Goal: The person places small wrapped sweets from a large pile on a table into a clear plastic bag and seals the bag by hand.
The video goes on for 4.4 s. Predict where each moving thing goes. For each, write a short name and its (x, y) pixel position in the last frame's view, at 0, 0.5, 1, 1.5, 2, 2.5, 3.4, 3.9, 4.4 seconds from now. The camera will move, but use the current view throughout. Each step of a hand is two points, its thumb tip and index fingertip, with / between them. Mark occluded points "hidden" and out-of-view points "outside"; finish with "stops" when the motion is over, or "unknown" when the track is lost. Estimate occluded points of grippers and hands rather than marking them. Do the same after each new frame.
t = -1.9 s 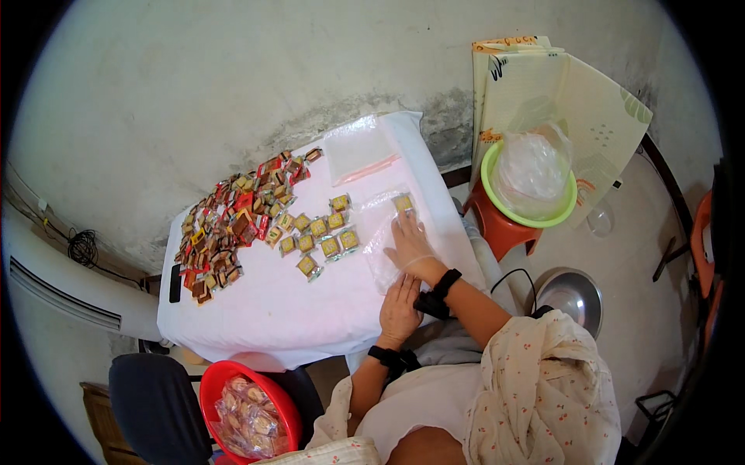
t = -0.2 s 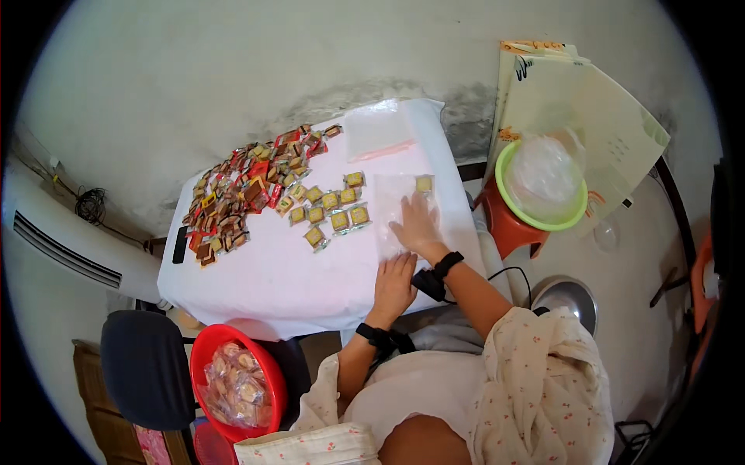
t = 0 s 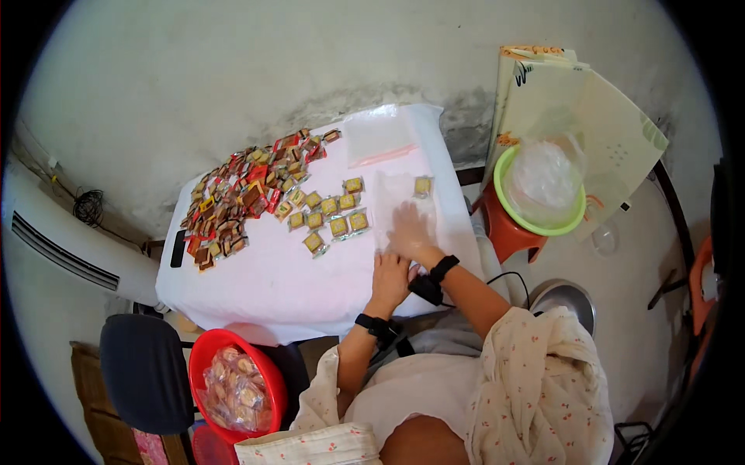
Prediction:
clear plastic zip bag: (405, 216) (399, 227) (394, 234) (395, 236) (394, 211) stops
yellow square sweet in clear wrapper: (423, 186) (417, 197) (412, 203) (413, 201) (417, 178) stops
yellow square sweet in clear wrapper: (359, 221) (359, 221) (359, 221) (359, 221) (359, 221) (359, 221) (381, 255) (402, 216) (402, 210)
left hand: (411, 271)/(410, 252) (401, 282)/(399, 278) (396, 271)/(390, 250) (409, 257)/(409, 232) (416, 218)/(412, 197) (375, 269)/(376, 256) (370, 266)/(370, 243) (394, 229)/(395, 208) (402, 239)/(403, 223)
right hand: (387, 236)/(397, 210) (382, 251)/(390, 224) (380, 290)/(373, 272) (413, 276)/(423, 243) (419, 246)/(422, 234) (424, 240)/(427, 237) (422, 239)/(425, 237) (416, 245)/(419, 242) (414, 245)/(417, 244)

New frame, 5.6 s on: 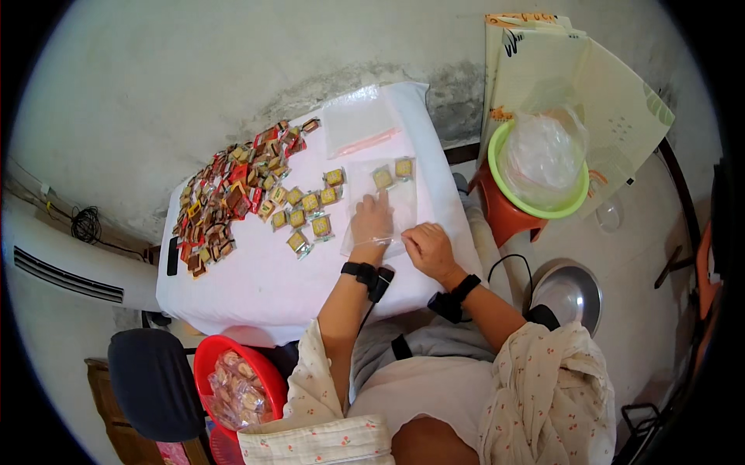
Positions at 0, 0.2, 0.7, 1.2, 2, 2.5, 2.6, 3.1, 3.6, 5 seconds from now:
yellow square sweet in clear wrapper: (321, 227) (321, 227) (321, 227) (316, 226) (348, 201) (367, 187) (363, 187) (358, 174) stops
yellow square sweet in clear wrapper: (328, 195) (328, 195) (328, 195) (328, 195) (328, 195) (328, 195) (328, 195) (328, 195) (328, 195) (381, 231)
left hand: (389, 211)/(383, 190) (390, 209)/(379, 186) (349, 257)/(346, 250) (328, 240)/(328, 227) (382, 221)/(384, 197) (377, 206)/(373, 187) (382, 211)/(377, 194) (387, 206)/(373, 187) (346, 229)/(347, 220) (390, 246)/(379, 227)

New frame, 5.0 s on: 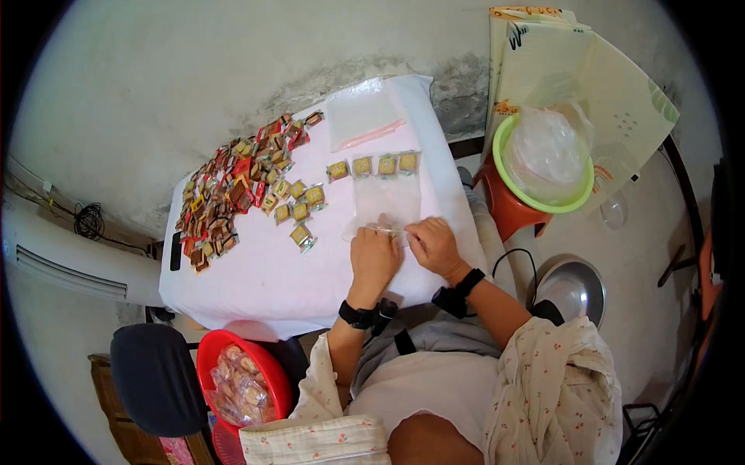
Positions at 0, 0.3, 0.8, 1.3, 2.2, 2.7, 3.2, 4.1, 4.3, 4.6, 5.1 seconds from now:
yellow square sweet in clear wrapper: (384, 224) (397, 205) (405, 191) (407, 182) stops
yellow square sweet in clear wrapper: (338, 171) (338, 171) (338, 171) (338, 171) (340, 172) (382, 262) (385, 220) (383, 200) (383, 199) (383, 188) (379, 188)
left hand: (393, 240)/(382, 220) (403, 211)/(393, 198) (406, 204)/(396, 198) (405, 194)/(397, 185) (335, 185)/(331, 171) (378, 272)/(370, 250) (391, 232)/(376, 215) (381, 223)/(379, 216) (387, 229)/(385, 218) (385, 224)/(384, 205) (392, 237)/(386, 215)

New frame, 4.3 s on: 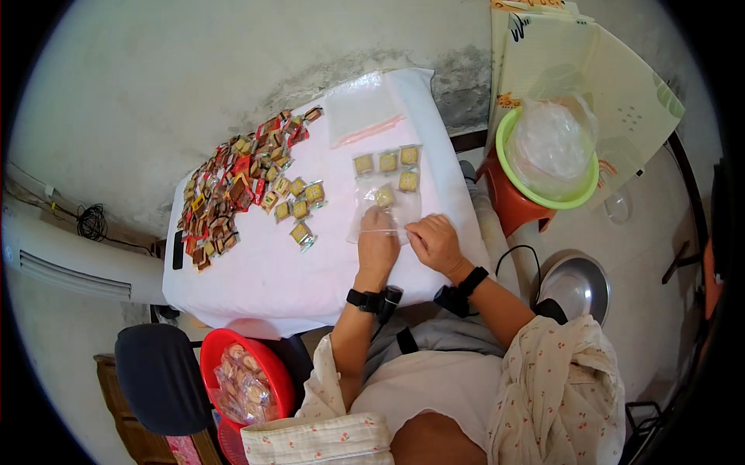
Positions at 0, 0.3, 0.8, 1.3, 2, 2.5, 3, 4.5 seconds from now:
yellow square sweet in clear wrapper: (313, 192) (313, 192) (313, 192) (313, 192) (327, 225) (344, 206) (360, 189) (365, 198)
left hand: (388, 226)/(387, 215) (386, 221)/(386, 201) (394, 234)/(388, 211) (313, 214)/(312, 199) (333, 239)/(330, 215) (394, 235)/(395, 212) (376, 216)/(366, 193) (381, 232)/(373, 210)

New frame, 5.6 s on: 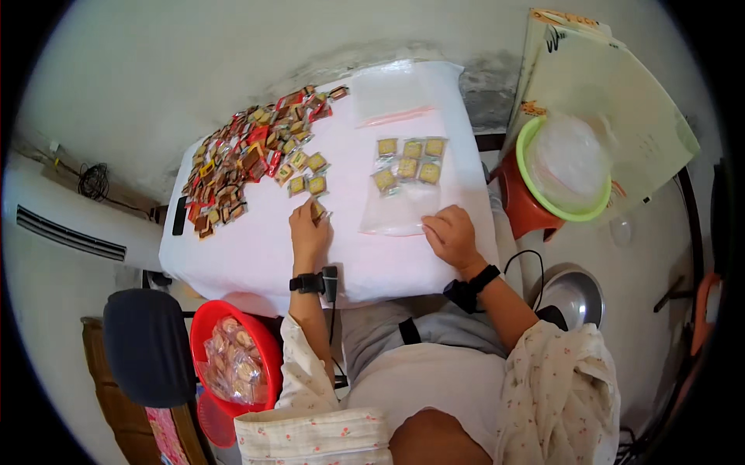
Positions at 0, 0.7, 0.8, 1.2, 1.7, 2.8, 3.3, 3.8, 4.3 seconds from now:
yellow square sweet in clear wrapper: (317, 210) (396, 242) (406, 230) (412, 205) (415, 189) stops
yellow square sweet in clear wrapper: (317, 185) (317, 185) (317, 185) (317, 185) (317, 185) (339, 226) (392, 204) (392, 208) (398, 177)
left hand: (326, 219)/(313, 201) (397, 246)/(393, 228) (412, 240)/(410, 223) (404, 219)/(403, 196) (416, 216)/(417, 198) (340, 238)/(329, 229) (395, 220)/(383, 206) (394, 225)/(392, 213) (401, 215)/(402, 191)

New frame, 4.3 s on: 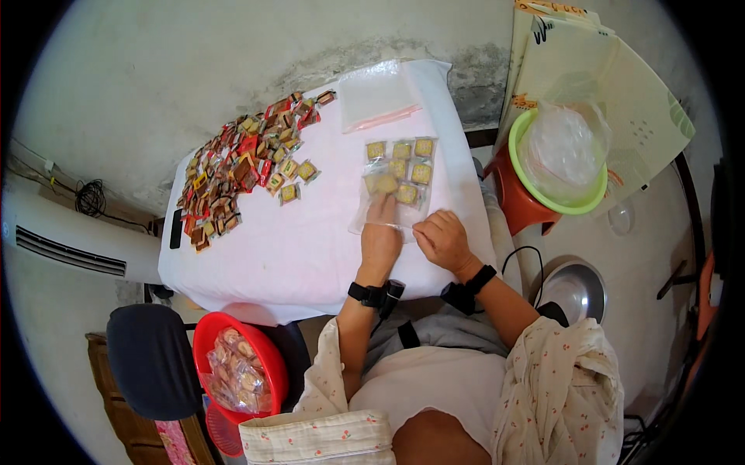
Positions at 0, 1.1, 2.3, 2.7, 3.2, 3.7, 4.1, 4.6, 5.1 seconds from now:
yellow square sweet in clear wrapper: (289, 193) (310, 209) hidden (407, 195) stops
yellow square sweet in clear wrapper: (307, 171) (307, 171) (307, 171) (307, 171) (312, 173) (385, 259) (388, 224) (391, 186) (394, 183)
left hand: (393, 219)/(393, 195) (311, 215)/(306, 201) (407, 213)/(408, 190) (367, 240)/(367, 232) (320, 184)/(316, 170) (381, 264)/(380, 244) (400, 208)/(396, 186) (399, 221)/(400, 197) (368, 254)/(365, 244)

